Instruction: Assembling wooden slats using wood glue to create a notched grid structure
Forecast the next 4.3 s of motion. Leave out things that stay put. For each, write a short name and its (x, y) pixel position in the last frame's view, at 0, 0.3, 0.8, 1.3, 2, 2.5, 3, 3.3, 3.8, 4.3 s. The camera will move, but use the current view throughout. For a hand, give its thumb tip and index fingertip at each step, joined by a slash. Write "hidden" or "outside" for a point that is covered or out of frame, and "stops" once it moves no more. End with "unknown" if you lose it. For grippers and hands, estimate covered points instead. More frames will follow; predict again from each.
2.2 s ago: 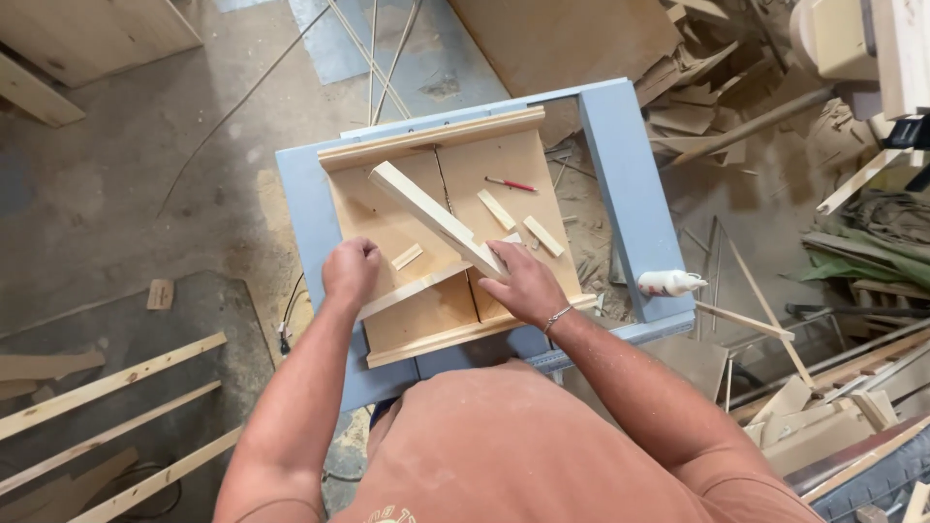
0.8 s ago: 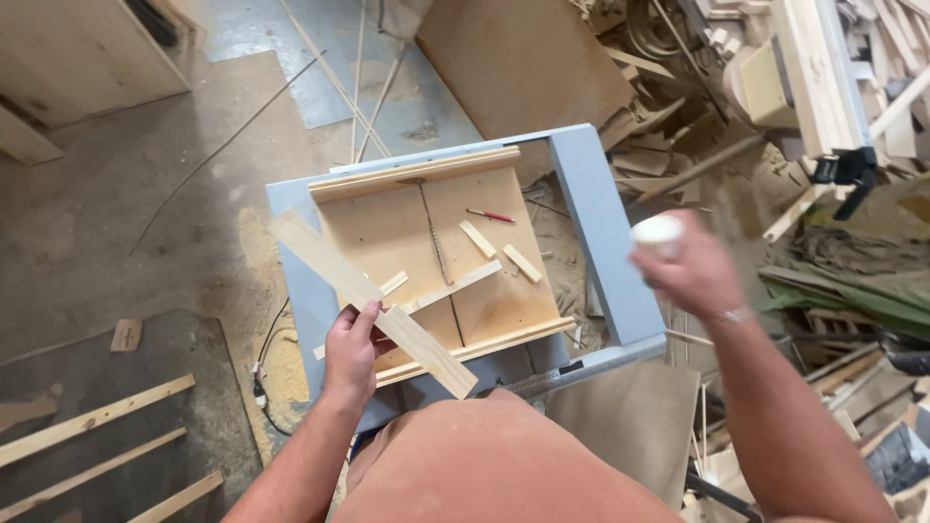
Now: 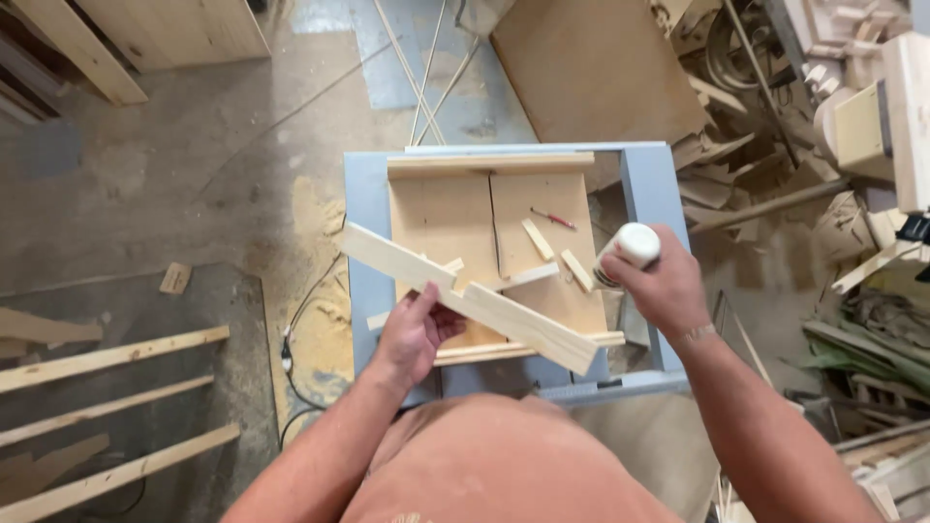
notched wooden slat: (465, 296) (476, 301) (511, 316) (506, 315) (510, 314) (510, 305) (507, 301) stops
white wood glue bottle: (628, 253) (701, 248) (653, 269) (589, 283) (598, 292) (608, 287) (603, 283) (598, 274) (586, 288) (589, 279)
left hand: (432, 284)/(444, 288) (439, 292)/(457, 289) (472, 297)/(494, 284) (479, 302)/(497, 290) (484, 301)/(501, 289) (490, 299)/(504, 285) (486, 293)/(500, 279) (484, 294)/(495, 278) (454, 265)/(479, 262) (463, 269)/(484, 269)
right hand: (613, 259)/(631, 243) (741, 307)/(767, 245) (645, 276)/(664, 215) (607, 300)/(615, 238) (623, 307)/(622, 246) (624, 302)/(619, 239) (628, 299)/(620, 232) (623, 293)/(615, 227) (593, 316)/(626, 244) (608, 306)/(626, 233)

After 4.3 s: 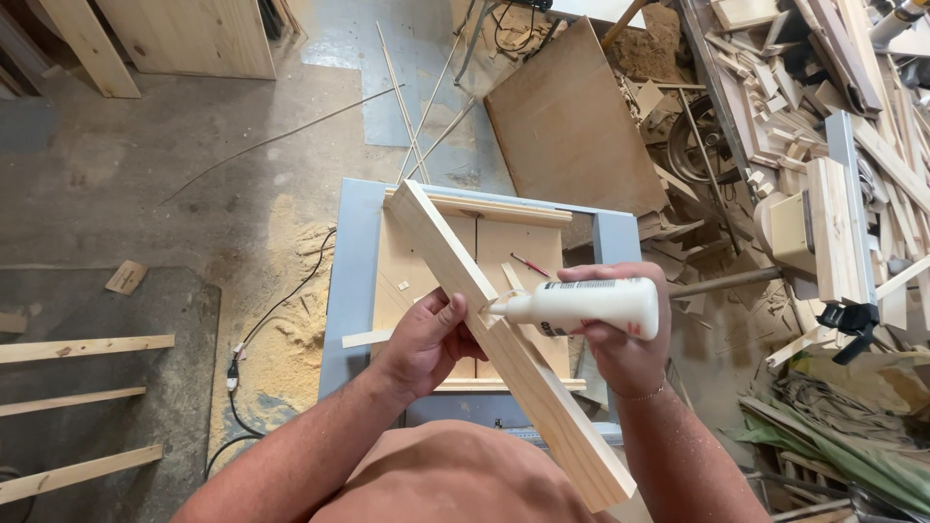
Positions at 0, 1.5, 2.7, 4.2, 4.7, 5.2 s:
notched wooden slat: (491, 325) (492, 319) (484, 314) (487, 320) (482, 319) (460, 307)
white wood glue bottle: (584, 307) (597, 292) (589, 327) (598, 333) (604, 333) (610, 287)
left hand: (457, 295)/(474, 298) (459, 293)/(475, 297) (486, 318)/(491, 305) (488, 320)/(490, 311) (480, 317)/(484, 305) (438, 290)/(444, 282)
right hand: (595, 336)/(611, 275) (614, 312)/(622, 258) (588, 360)/(596, 293) (595, 363)/(607, 300) (607, 363)/(617, 299) (640, 296)/(624, 259)

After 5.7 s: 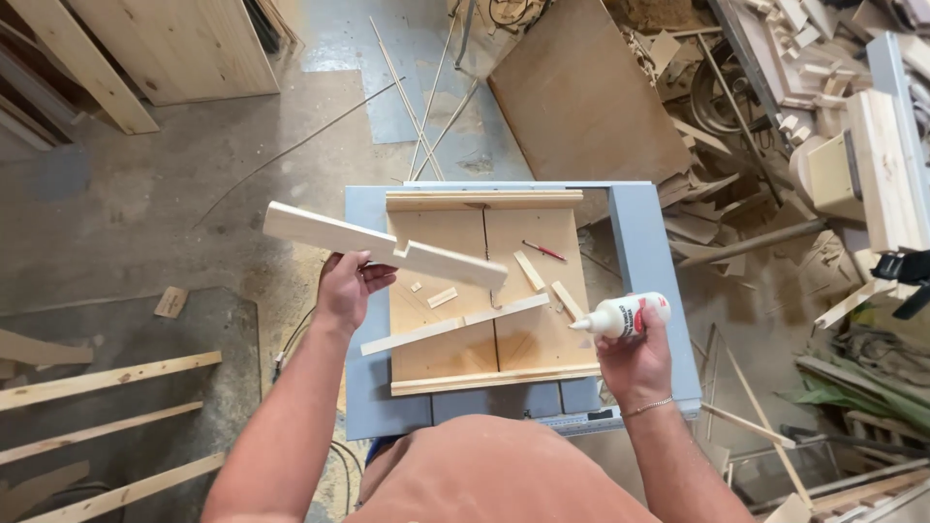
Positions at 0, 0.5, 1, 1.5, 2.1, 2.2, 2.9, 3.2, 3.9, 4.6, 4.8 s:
notched wooden slat: (395, 251) (390, 243) (372, 258) (409, 255) stops
white wood glue bottle: (625, 317) (612, 337) (600, 329) (594, 327) (570, 328) (571, 329) (558, 331) (559, 333) (501, 330) (481, 321) (480, 320)
left hand: (369, 254)/(368, 251) (338, 256)/(337, 251) (285, 281)/(276, 259) (336, 286)/(335, 273) (417, 295)/(413, 291) (416, 293)/(412, 292) (398, 298)/(395, 297) (393, 297)/(392, 302) (424, 317)/(418, 319) stops
right hand: (648, 302)/(629, 297) (636, 325)/(620, 317) (623, 318)/(609, 313) (617, 317)/(602, 310) (588, 317)/(578, 317) (588, 318)/(578, 318) (572, 323)/(570, 322) (573, 324)/(570, 324) (490, 340)/(510, 313) (469, 330)/(485, 306) (469, 329)/(484, 306)

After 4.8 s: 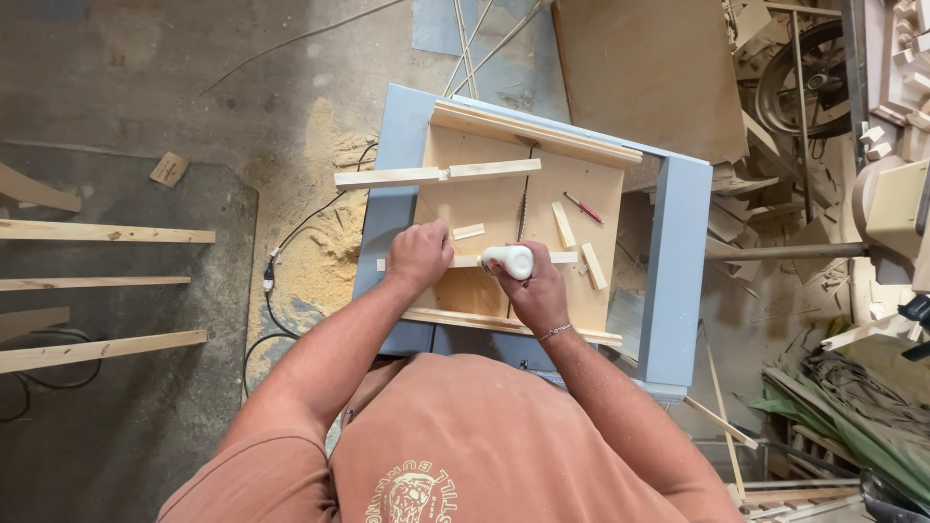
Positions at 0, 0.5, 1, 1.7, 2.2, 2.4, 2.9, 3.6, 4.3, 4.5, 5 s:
white wood glue bottle: (509, 261) (524, 261) (570, 270) (570, 279) stops
left hand: (446, 244)/(439, 244) (447, 244)/(441, 247) (472, 239)/(472, 240) (476, 244)/(478, 244) (479, 253)/(475, 255) (478, 250)/(476, 253) (480, 258)/(480, 257) (478, 264)/(477, 256) (469, 273)/(471, 247) (465, 274)/(477, 257) (477, 269)/(477, 265)
right hand: (495, 268)/(517, 247) (514, 261)/(539, 248) (578, 270)/(589, 269) (579, 279)/(588, 279) (577, 277)/(587, 273) stops

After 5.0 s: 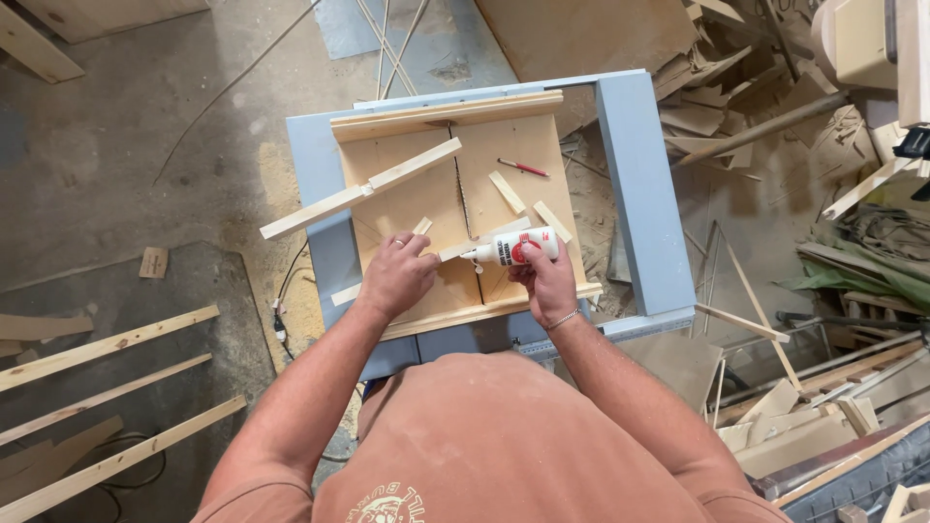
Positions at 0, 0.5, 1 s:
notched wooden slat: (436, 259) (435, 258) (446, 232)
white wood glue bottle: (516, 247) (518, 245) (547, 246)
left hand: (432, 269)/(430, 265) (420, 278)/(415, 255) (436, 268)/(429, 239)
right hand: (524, 246)/(534, 235) (525, 242)/(535, 232) (548, 254)/(566, 223)

